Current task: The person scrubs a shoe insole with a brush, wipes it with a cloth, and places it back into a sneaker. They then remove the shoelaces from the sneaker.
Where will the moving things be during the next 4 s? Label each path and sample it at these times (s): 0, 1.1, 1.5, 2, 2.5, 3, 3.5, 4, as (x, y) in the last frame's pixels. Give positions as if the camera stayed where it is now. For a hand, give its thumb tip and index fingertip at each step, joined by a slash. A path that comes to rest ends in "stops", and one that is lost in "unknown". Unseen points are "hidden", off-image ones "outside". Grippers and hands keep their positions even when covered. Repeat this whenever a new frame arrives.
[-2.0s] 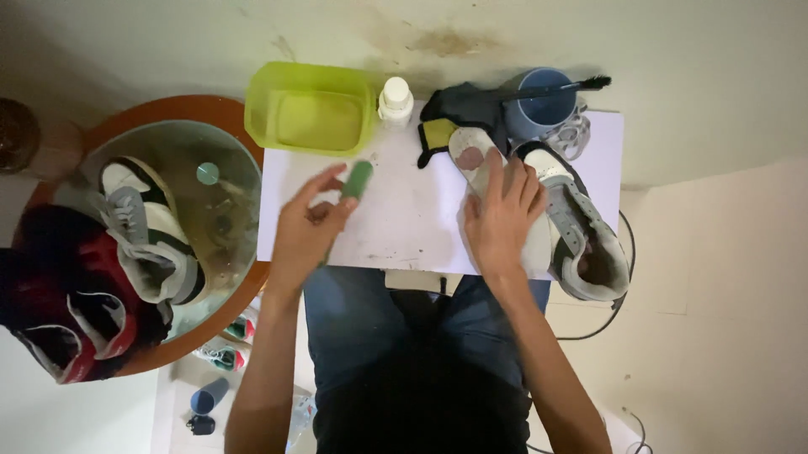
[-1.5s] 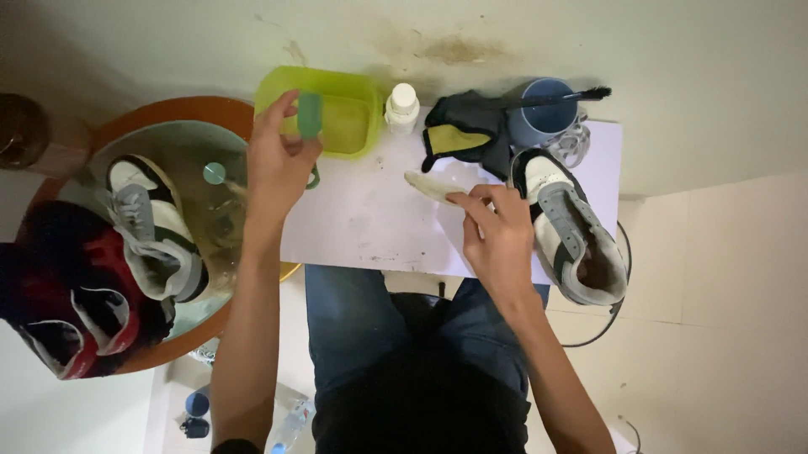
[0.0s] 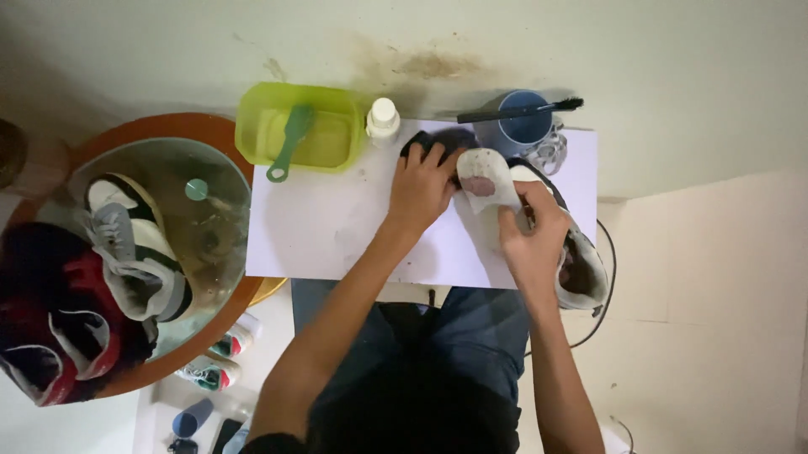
white shoe insole: (497, 195) (487, 201) (504, 195) (480, 214) (412, 229) (442, 207) (456, 250) (456, 275)
black and yellow cloth: (442, 146) (365, 253) (404, 235) (437, 138) (433, 143) (433, 143) (429, 158) (419, 224)
left hand: (449, 185)/(460, 154) (333, 265)/(346, 261) (408, 267)/(412, 244) (432, 180)/(444, 139) (363, 231)/(359, 190) (389, 194)/(399, 173) (431, 201)/(427, 168) (430, 259)/(428, 235)
right hand: (510, 207)/(500, 191) (502, 204)/(496, 189) (517, 204)/(507, 189) (496, 209)/(488, 184) (405, 244)/(382, 230) (454, 222)/(452, 225) (456, 230)/(449, 235) (450, 253)/(448, 252)

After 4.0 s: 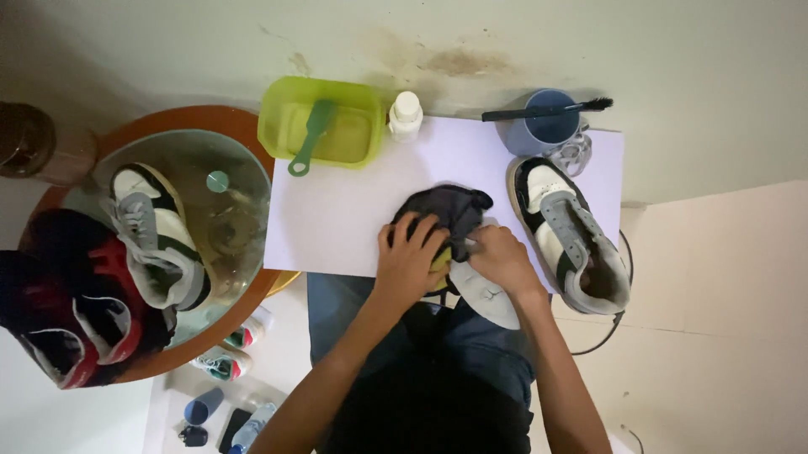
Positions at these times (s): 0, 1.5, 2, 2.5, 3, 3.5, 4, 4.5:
white shoe insole: (472, 275) (460, 264) (484, 243) (493, 218) (507, 207) (514, 203) (500, 233) (498, 230)
black and yellow cloth: (439, 222) (371, 208) (477, 168) (449, 156) (436, 178) (419, 181) (447, 168) (458, 146)
long black brush: (548, 111) (548, 111) (548, 111) (548, 111) (548, 111) (523, 101) (507, 103) (496, 105)
left hand: (447, 258)/(445, 234) (371, 232)/(362, 217) (468, 174)/(458, 130) (451, 210)/(448, 183) (429, 235)/(420, 219) (499, 129)/(495, 121) (461, 198)/(426, 143) (458, 161)/(463, 121)
right hand: (467, 252)/(465, 251) (464, 234)/(460, 241) (496, 241)/(506, 260) (508, 238)/(511, 224) (522, 225)/(522, 215) (531, 222)/(529, 223) (522, 225)/(505, 221) (523, 226)/(510, 219)

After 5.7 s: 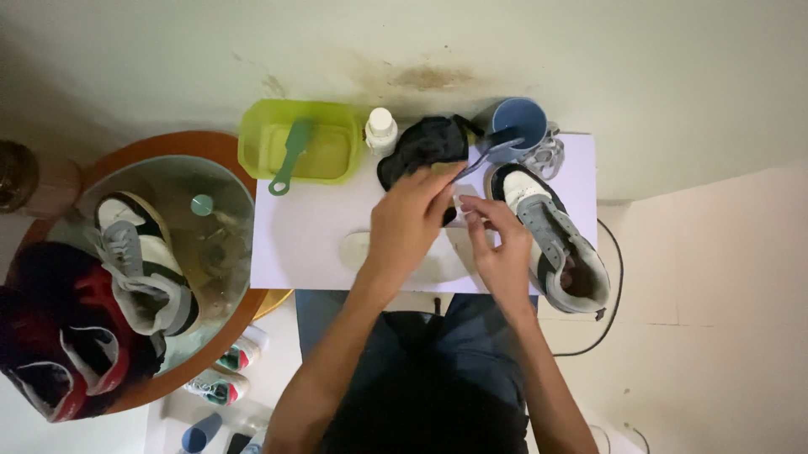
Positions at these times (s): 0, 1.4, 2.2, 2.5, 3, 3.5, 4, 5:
white shoe insole: (436, 256) (417, 252) (431, 252) (451, 247) (487, 241) (356, 254) (330, 278) (404, 262)
black and yellow cloth: (425, 149) (426, 156) (415, 175) stops
long black brush: (482, 154) (513, 124) stops
unlaced white, grey and black sneaker: (550, 237) (550, 237) (550, 237) (546, 231) (507, 254) (438, 245) (433, 248) (449, 247)
left hand: (455, 185)/(462, 170) (420, 186)/(429, 163) (432, 281)/(445, 225) (460, 278)/(457, 210) (478, 261)/(485, 224) (373, 275)/(364, 224) (353, 299)/(352, 249) (399, 293)/(392, 235)
right hand: (471, 213)/(460, 194) (442, 240)/(442, 220) (459, 238)/(454, 207) (567, 241)/(557, 194) (529, 277)/(556, 216) (420, 262)/(425, 261) (394, 288)/(431, 275) (456, 244)/(456, 234)

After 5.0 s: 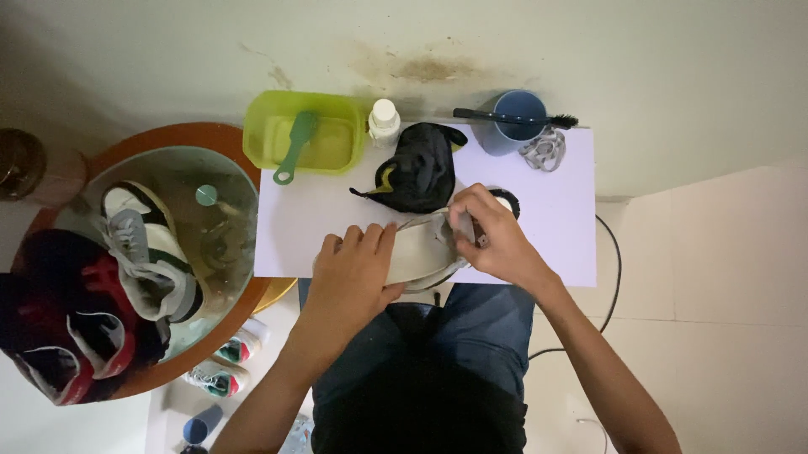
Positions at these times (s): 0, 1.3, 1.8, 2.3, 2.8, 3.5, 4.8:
unlaced white, grey and black sneaker: (448, 240) (447, 246) (442, 247) (447, 250) (449, 251) (442, 252) (462, 252)
left hand: (399, 285)/(393, 228) (428, 279)/(417, 207) (397, 287)/(388, 220) (380, 267)/(385, 224) (383, 259)/(388, 224) (388, 263)/(404, 232) (439, 265)/(443, 266)
right hand: (455, 237)/(455, 227) (417, 278)/(406, 248) (409, 282)/(409, 265) (423, 267)/(432, 274) (413, 264)/(418, 268) (425, 254)/(413, 247) (467, 294)/(475, 208)

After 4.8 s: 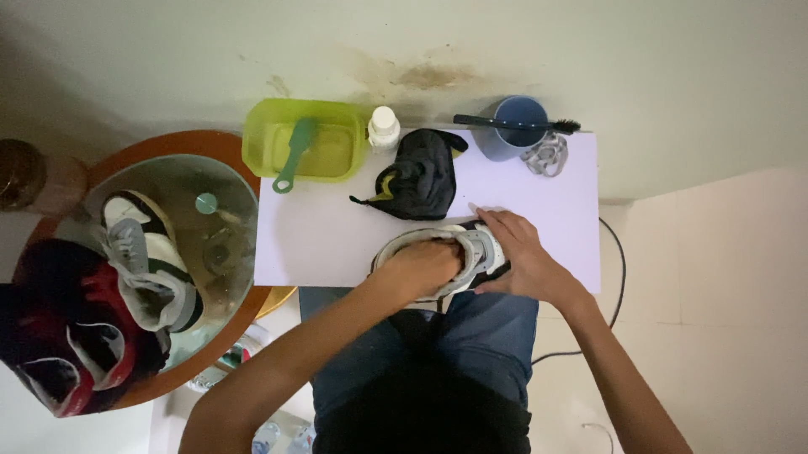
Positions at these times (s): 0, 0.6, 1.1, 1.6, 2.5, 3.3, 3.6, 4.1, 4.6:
left hand: (441, 267)/(446, 269) (449, 256)/(449, 265) (407, 275)/(408, 281) (405, 294)/(407, 299) (442, 267)/(443, 270) (450, 262)/(445, 267) (448, 265)/(442, 273) (432, 268)/(458, 256) (445, 272)/(480, 242)

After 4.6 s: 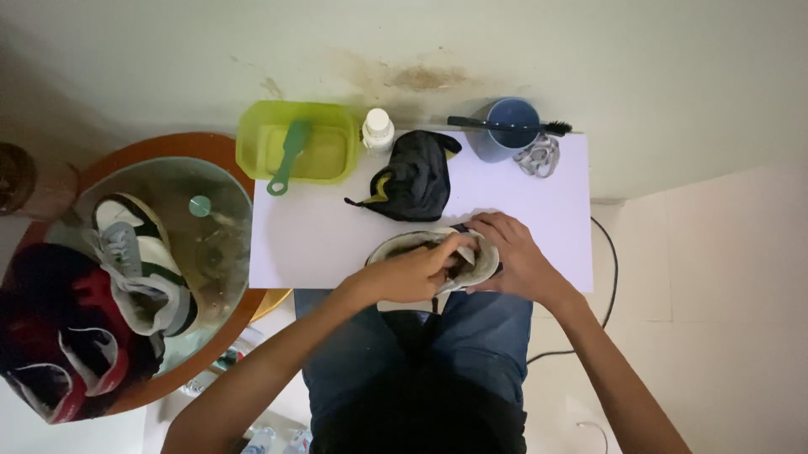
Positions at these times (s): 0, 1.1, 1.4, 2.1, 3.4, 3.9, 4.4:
left hand: (440, 275)/(475, 245) (376, 263)/(383, 249) (376, 262)/(383, 249) (381, 261)/(387, 250) (390, 282)/(391, 294) (385, 281)/(389, 296) (429, 296)/(448, 265)
right hand: (460, 295)/(465, 223) (402, 279)/(400, 276) (397, 273)/(399, 276) (398, 271)/(402, 281) (453, 273)/(458, 275) (472, 277)/(475, 281) (479, 279)/(455, 255)

